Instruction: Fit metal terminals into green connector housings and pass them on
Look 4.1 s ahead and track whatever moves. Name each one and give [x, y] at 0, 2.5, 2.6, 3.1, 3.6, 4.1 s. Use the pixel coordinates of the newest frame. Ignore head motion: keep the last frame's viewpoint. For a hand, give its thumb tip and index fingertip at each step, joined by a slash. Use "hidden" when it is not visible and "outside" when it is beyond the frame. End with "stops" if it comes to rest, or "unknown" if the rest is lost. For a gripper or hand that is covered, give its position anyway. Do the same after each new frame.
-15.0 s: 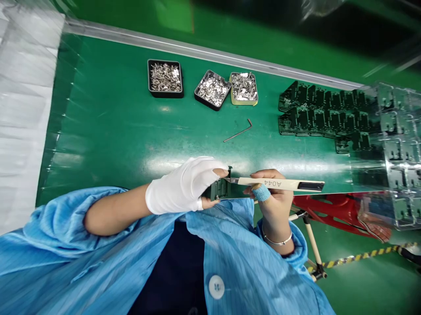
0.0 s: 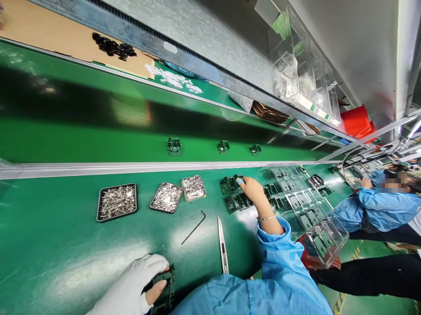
green connector housing: [162, 289] [169, 283] [168, 282] [166, 283] [164, 287] [162, 290]
green connector housing: [230, 185] [87, 141] [81, 142] [107, 143] stops
right hand: [239, 180]/[241, 182] [113, 135]/[120, 141] [106, 136]/[115, 142] [189, 148]/[186, 135] [191, 142]/[196, 131] [224, 186]/[230, 173]

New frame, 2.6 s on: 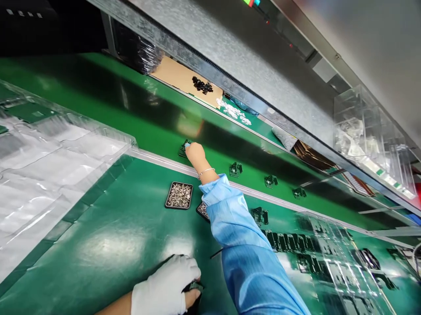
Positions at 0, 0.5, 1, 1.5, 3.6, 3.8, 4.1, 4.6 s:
green connector housing: [194, 293] [193, 293] [190, 296] [187, 298] [197, 302] [196, 302] [199, 291] [197, 291]
green connector housing: [185, 150] [201, 155] stops
green connector housing: [260, 215] [260, 216] [261, 216] [261, 217] [215, 180] [191, 148] [179, 136] [166, 140]
right hand: [188, 146]/[189, 151] [235, 171]/[236, 159] [239, 166]/[245, 158] [258, 218]/[266, 207] [207, 192]/[220, 174] [188, 155]/[199, 141] [176, 136]/[186, 127] [166, 132]/[174, 129]

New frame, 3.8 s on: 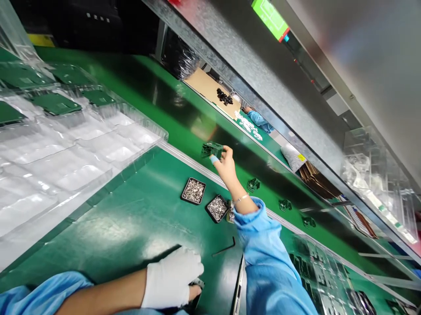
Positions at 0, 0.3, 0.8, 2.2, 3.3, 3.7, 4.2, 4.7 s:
green connector housing: [195, 291] [198, 282] [197, 282] [194, 281] [204, 280] [204, 288] [204, 291] [203, 291]
green connector housing: [212, 151] [201, 139] [188, 140] stops
left hand: [198, 289]/[191, 282] [196, 287]/[190, 276] [195, 286]/[192, 276] [193, 274]/[188, 280] [208, 270]/[197, 266] [207, 280]/[196, 275] [207, 283]/[196, 279] [206, 286]/[197, 279]
right hand: [211, 157]/[221, 147] [201, 139]/[209, 132] [193, 134]/[199, 132] [257, 193]/[252, 181] [278, 263]/[278, 257] [276, 262]/[273, 254] [272, 255]/[269, 250] [281, 263]/[275, 256]

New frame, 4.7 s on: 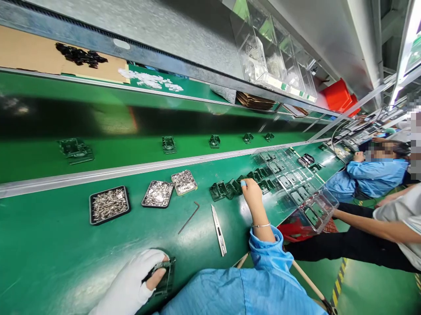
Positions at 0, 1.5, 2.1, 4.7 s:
green connector housing: [218, 191] [145, 214] [79, 199] outside
green connector housing: [232, 188] [171, 178] [152, 160] [170, 141]
left hand: [169, 268]/[167, 265] [149, 245]/[143, 205] [110, 205]/[74, 179] [135, 153]/[135, 143]
right hand: [245, 184]/[240, 182] [177, 203]/[172, 197] [162, 190]/[149, 171] [170, 174]/[162, 155]

